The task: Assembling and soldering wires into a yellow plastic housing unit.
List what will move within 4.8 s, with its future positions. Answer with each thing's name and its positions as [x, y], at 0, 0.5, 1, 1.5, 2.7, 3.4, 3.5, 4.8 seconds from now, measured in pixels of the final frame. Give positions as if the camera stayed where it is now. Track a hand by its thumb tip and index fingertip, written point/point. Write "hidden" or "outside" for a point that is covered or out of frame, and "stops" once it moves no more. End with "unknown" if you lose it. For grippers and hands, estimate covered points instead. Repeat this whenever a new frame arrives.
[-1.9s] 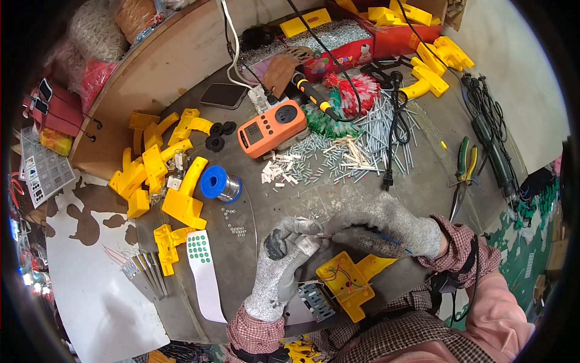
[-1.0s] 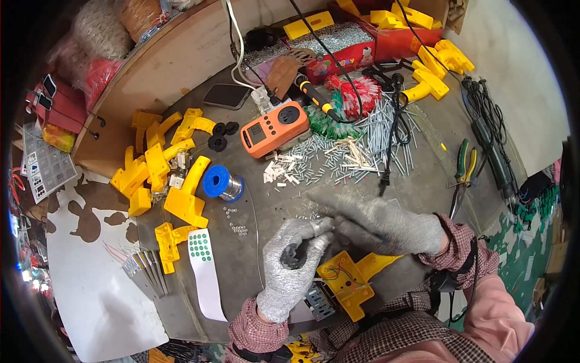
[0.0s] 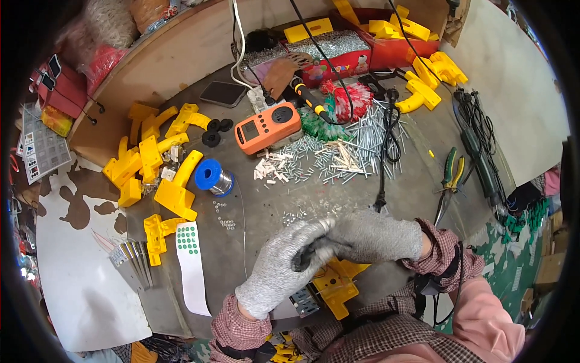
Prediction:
yellow plastic housing with metal blade: [333, 283] [333, 283] [333, 283] [341, 290] [317, 302] stops
black power cord: [385, 148] [382, 165] [388, 172] [388, 173] [377, 177] [387, 158] [387, 160] [374, 174]
left hand: [321, 244]/[323, 230] [286, 261]/[287, 254] [303, 256]/[294, 255] [330, 297]/[324, 283] [304, 275]/[302, 263] [317, 276]/[308, 257] [316, 275]/[307, 258] [314, 276]/[311, 248]
right hand: [323, 252]/[319, 241] [328, 258]/[318, 245] [344, 274]/[336, 269] [346, 278]/[334, 274] [322, 281]/[319, 268] [342, 208]/[333, 205] [337, 221]/[329, 217] [328, 273]/[323, 265]

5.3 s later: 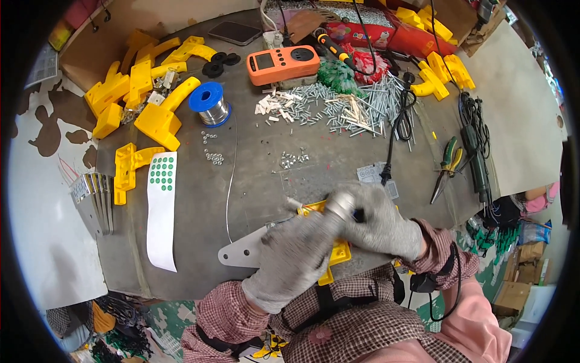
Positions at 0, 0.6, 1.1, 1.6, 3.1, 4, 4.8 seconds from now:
black power cord: [395, 125] [397, 126] [398, 126] [400, 127] [407, 129] [413, 129] [411, 131]
left hand: [320, 232]/[329, 195] [314, 224]/[309, 200] [318, 225]/[299, 175] [317, 228]/[322, 187] [284, 231]/[303, 198] [309, 224]/[301, 230] [317, 227]/[298, 225]
right hand: [329, 230]/[328, 215] [338, 231]/[328, 211] [343, 231]/[325, 210] [329, 226]/[329, 205] [325, 223]/[315, 208] stops

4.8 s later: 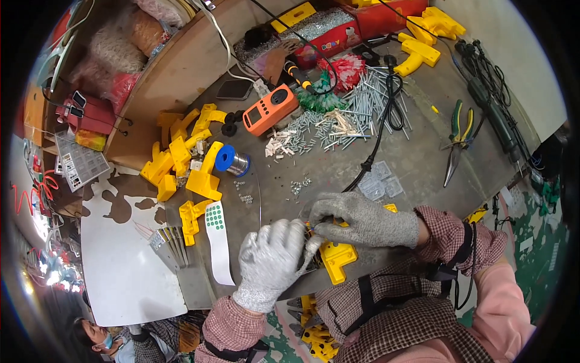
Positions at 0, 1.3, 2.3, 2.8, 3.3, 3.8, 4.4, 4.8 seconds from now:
yellow plastic housing with metal blade: [335, 254] [335, 254] [335, 254] [335, 254] [335, 254] [335, 254] [335, 254] [334, 241]
black power cord: [384, 125] [385, 123] [385, 123] [390, 114] stops
white thermostat with metal probe: hidden hidden hidden hidden hidden [329, 214] [407, 257] [433, 254]
left hand: [315, 237]/[302, 237] [292, 219]/[289, 209] [304, 211]/[298, 215] [294, 230]/[291, 232] [212, 143]/[205, 140] [322, 233]/[312, 206] [283, 316]/[317, 306] [332, 289]/[308, 244]
right hand: [319, 234]/[315, 222] [319, 220]/[322, 215] [323, 223]/[323, 212] [325, 217]/[329, 205] [323, 210]/[319, 189] [325, 237]/[320, 170] [391, 278]/[379, 261] [422, 233]/[408, 224]

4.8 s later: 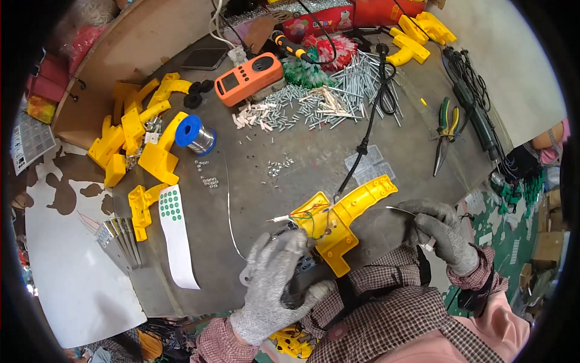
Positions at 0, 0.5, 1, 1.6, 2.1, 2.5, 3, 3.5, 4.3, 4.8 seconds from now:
yellow plastic housing with metal blade: [326, 231] [323, 228] [325, 229] [326, 225] [326, 218] [327, 218] [326, 220] [323, 230] stops
black and yellow soldering iron: [290, 47] [290, 47] [290, 47] [290, 47] [290, 47] [290, 47] [290, 47] [290, 47] [293, 43] [409, 97]
white thermostat with metal probe: [428, 241] [391, 271] [375, 267] [354, 261] [333, 243] [339, 249] [340, 239] [328, 238] [333, 244] [333, 244]
left hand: [324, 287]/[295, 236] [320, 287]/[297, 239] [336, 286]/[315, 225] [335, 272]/[325, 219] [339, 267]/[321, 212] [349, 283]/[325, 222] [351, 283]/[324, 224] [233, 212]/[224, 211] [235, 249]/[236, 241] [235, 264]/[240, 248]
right hand: [416, 221]/[398, 212] [373, 250]/[356, 243] [344, 282]/[334, 265] [359, 273]/[341, 242] [342, 263]/[326, 227] [351, 264]/[333, 237] [353, 259]/[334, 249] [349, 254]/[322, 240] [286, 54]/[288, 28] [431, 86]/[422, 66]

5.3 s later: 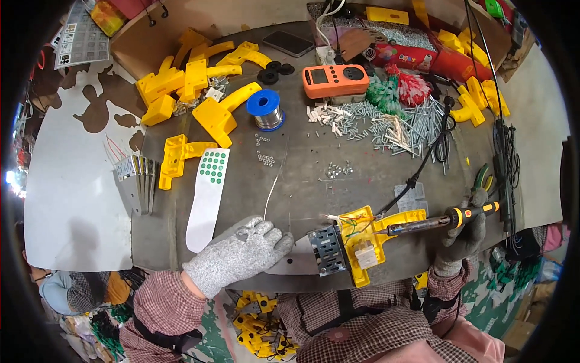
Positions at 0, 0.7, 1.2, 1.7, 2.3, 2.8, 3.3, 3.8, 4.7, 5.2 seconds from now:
black and yellow soldering iron: [444, 221] [431, 231] [431, 233] [431, 233] [431, 233] [416, 224] [405, 232] [406, 231] [428, 214] [421, 213]
solder wire strand: [271, 191] [300, 193] [300, 195] [300, 196] [300, 196] [298, 191] [288, 189] [287, 187] [310, 185] [308, 184]
left hand: [271, 253]/[286, 239] [334, 254]/[345, 238] [334, 256]/[347, 234] [331, 252]/[345, 237] [322, 252]/[332, 233] [304, 239]/[309, 218] [303, 233]/[309, 211] [305, 237]/[311, 213] [333, 255]/[349, 239] [338, 249]/[351, 231]
right hand: [479, 216]/[477, 187] [469, 234]/[468, 225] [466, 240]/[465, 222] [462, 242]/[466, 216] [467, 237]/[467, 221] [448, 242]/[450, 224] [436, 247]/[442, 225] [436, 244]/[443, 223] [462, 196]/[448, 195] [451, 195]/[438, 193]

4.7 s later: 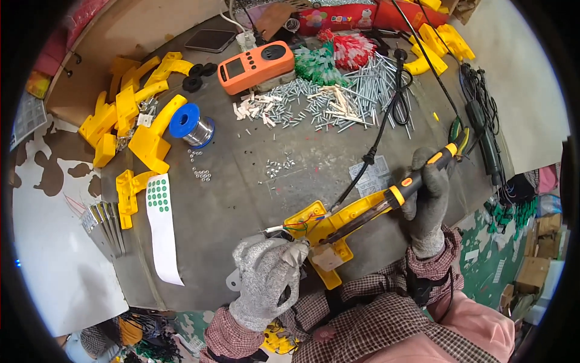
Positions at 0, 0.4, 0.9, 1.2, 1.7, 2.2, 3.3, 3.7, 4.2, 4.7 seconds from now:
black and yellow soldering iron: [391, 197] [385, 197] [386, 194] [384, 197] [385, 196] [382, 199] [380, 197] [380, 198] [396, 195] [395, 196]
solder wire strand: [245, 195] [243, 194] [244, 193] [233, 183] stops
left hand: [294, 261]/[303, 243] [297, 254]/[304, 233] [299, 252]/[311, 230] [270, 237]/[255, 221] [285, 274]/[299, 267] [287, 244]/[297, 235] [295, 244]/[314, 222] [290, 254]/[316, 220] [291, 255]/[316, 223] [294, 257]/[318, 223]
right hand: [433, 164]/[416, 164] [419, 165]/[404, 165] [420, 164]/[403, 164] [416, 166]/[403, 165] [414, 165]/[402, 167] [414, 172]/[401, 171] [408, 171]/[399, 169] [407, 171]/[400, 167] [429, 167]/[416, 168] [427, 172]/[413, 168]

